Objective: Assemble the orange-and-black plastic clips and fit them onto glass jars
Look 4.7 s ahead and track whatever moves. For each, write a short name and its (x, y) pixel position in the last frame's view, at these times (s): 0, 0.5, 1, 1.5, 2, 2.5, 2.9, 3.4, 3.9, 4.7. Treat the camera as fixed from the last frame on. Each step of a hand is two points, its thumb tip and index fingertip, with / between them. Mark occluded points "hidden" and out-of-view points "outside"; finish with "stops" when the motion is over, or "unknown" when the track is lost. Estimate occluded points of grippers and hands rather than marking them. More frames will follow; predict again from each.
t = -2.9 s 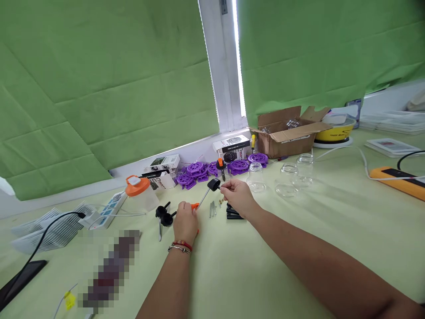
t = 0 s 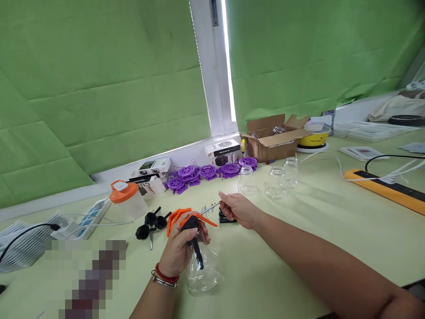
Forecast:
clear glass jar: (201, 270) (201, 272) (200, 271) (188, 262) (185, 251) (198, 233) (212, 223) (213, 223) (212, 222) (211, 226)
black sprayer head with metal spout: (191, 225) (191, 224) (189, 223) (178, 218) (172, 217) (170, 216) (183, 227) (186, 230) (183, 228) (181, 229)
orange plastic lever: (195, 214) (197, 214) (196, 214) (191, 211) (184, 210) (178, 202) (180, 217) (182, 217) (187, 240) (187, 238)
left hand: (197, 230)/(199, 218) (195, 227)/(201, 218) (194, 226)/(200, 218) (180, 219)/(191, 220) (174, 216)/(184, 216) (164, 212)/(178, 206) (188, 219)/(189, 224) (186, 215)/(188, 222) (180, 212)/(188, 223) (177, 208)/(184, 225)
right hand: (218, 194)/(224, 207) (218, 196)/(220, 204) (219, 199)/(218, 203) (220, 199)/(220, 196) (221, 205)/(215, 206) (209, 211)/(203, 226) (213, 230)/(213, 210) (225, 204)/(214, 207) (220, 221)/(214, 204) (224, 238)/(207, 223)

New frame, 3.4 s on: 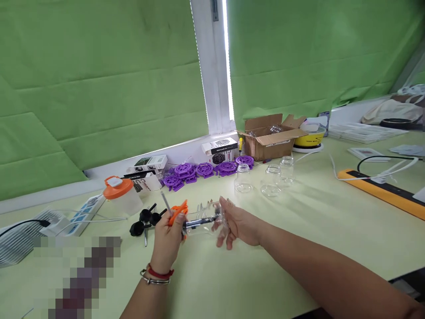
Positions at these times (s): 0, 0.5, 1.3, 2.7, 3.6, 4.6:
clear glass jar: (208, 220) (207, 218) (206, 223) (255, 190) stops
black sprayer head with metal spout: (181, 227) (178, 225) (176, 226) (181, 227) (194, 214) (196, 219)
orange plastic lever: (177, 214) (182, 236) (182, 234) hidden (191, 207) hidden
black plastic piston tube: hidden hidden hidden (195, 231) (204, 228) (204, 230)
left hand: (181, 212)/(183, 219) (175, 209)/(183, 220) (172, 205)/(179, 222) (176, 208)/(183, 217) (213, 241)/(193, 204) (210, 239)/(195, 208)
right hand: (220, 200)/(210, 204) (215, 217)/(209, 201) (218, 234)/(202, 220) (203, 231)/(206, 234) (202, 223)/(205, 235) (200, 232)/(210, 241)

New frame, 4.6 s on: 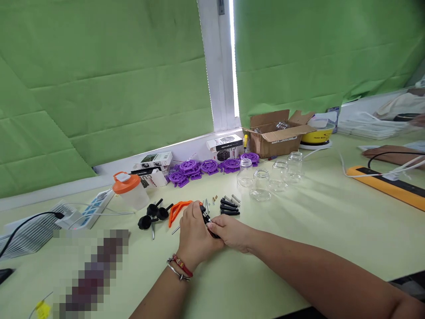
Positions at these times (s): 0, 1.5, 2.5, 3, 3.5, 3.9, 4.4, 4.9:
black sprayer head with metal spout: (203, 213) (201, 216) (201, 216) (201, 217) (200, 217) (200, 217) (198, 215) (196, 222)
black plastic piston tube: (210, 223) (210, 225) (224, 211) hidden hidden hidden hidden (225, 218)
left hand: (216, 233)/(202, 202) (211, 226)/(199, 206) (214, 227)/(200, 210) (214, 228)/(199, 209) (213, 229)/(198, 208) (214, 229)/(198, 207) (209, 228)/(194, 201) (200, 216)/(194, 218)
right hand: (207, 226)/(217, 235) (215, 226)/(205, 224) (226, 213)/(220, 212) (232, 227)/(228, 228) (221, 230)/(216, 216) (222, 229)/(217, 214) (210, 226)/(217, 233) (234, 222)/(237, 225)

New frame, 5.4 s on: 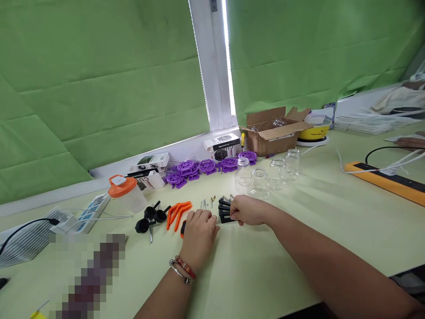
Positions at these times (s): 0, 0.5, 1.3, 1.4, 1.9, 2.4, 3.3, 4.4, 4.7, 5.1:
orange plastic lever: (182, 236) hidden hidden hidden hidden hidden hidden hidden hidden (188, 243)
small metal spring: (217, 222) (216, 222) (211, 217) (210, 217) (222, 199) (222, 197) (220, 197) (219, 195) (221, 192) (223, 199)
left hand: (216, 224)/(216, 224) (207, 223)/(211, 230) (204, 219)/(209, 221) (204, 218)/(209, 221) (207, 216)/(209, 210) (207, 215)/(210, 212) (206, 216)/(209, 213) (205, 216)/(209, 214) (204, 216)/(207, 213) (181, 211)/(181, 218)
right hand: (235, 219)/(239, 224) (239, 224)/(242, 228) (225, 217)/(231, 219) (223, 212)/(228, 217) (225, 204)/(223, 206) (226, 195)/(225, 197) (223, 197)/(222, 198) (224, 198)/(223, 199) (224, 195)/(223, 196) (241, 197)/(238, 197)

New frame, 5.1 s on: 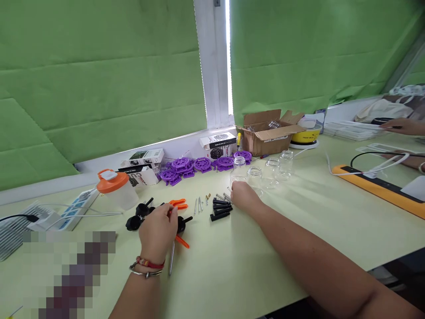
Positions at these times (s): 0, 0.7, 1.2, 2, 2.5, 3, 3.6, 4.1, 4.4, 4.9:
black sprayer head with metal spout: (180, 224) (189, 220) (198, 221) (202, 242) (199, 247) (191, 241) (176, 218) (190, 210) (206, 183) (201, 190)
orange plastic lever: (182, 241) (193, 243) (197, 238) (189, 261) (182, 263) (172, 262) (169, 243) (183, 234) (178, 225) (177, 228)
thin metal pin: hidden hidden hidden (202, 222) (202, 224) (194, 213) (198, 210) (200, 207) stops
left hand: (176, 209)/(176, 216) (195, 224)/(193, 215) (197, 213)/(203, 218) (211, 226)/(211, 243) (210, 232)/(206, 247) (201, 228)/(204, 245) (174, 198)/(179, 213) (189, 218)/(190, 211) (183, 209)/(185, 205) (184, 211)/(186, 213)
right hand: (235, 195)/(233, 195) (208, 216)/(211, 223) (208, 220)/(211, 232) (211, 241)/(207, 230) (202, 219)/(206, 218) (190, 217)/(199, 218) (196, 215)/(196, 217) (193, 205)/(201, 212) (211, 181)/(212, 185) (207, 186)/(208, 191)

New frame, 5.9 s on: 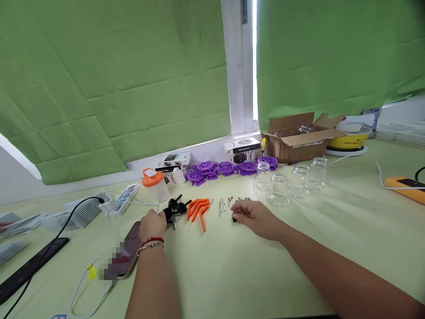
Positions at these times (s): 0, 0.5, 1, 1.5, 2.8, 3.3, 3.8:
black sprayer head with metal spout: (185, 212) (171, 217) (156, 223) (156, 223) (153, 210) (198, 202) (198, 206)
left hand: (162, 213)/(160, 217) (167, 207)/(160, 214) (209, 216)/(203, 225) (201, 210)/(196, 219) (153, 209)/(151, 210) (192, 200)/(197, 197) (194, 199)/(199, 200)
right hand: (235, 216)/(233, 215) (255, 212)/(254, 212) (248, 230)/(247, 231) (250, 230)/(247, 228) (249, 229)/(246, 227) (247, 219)/(244, 218) (236, 197)/(230, 198)

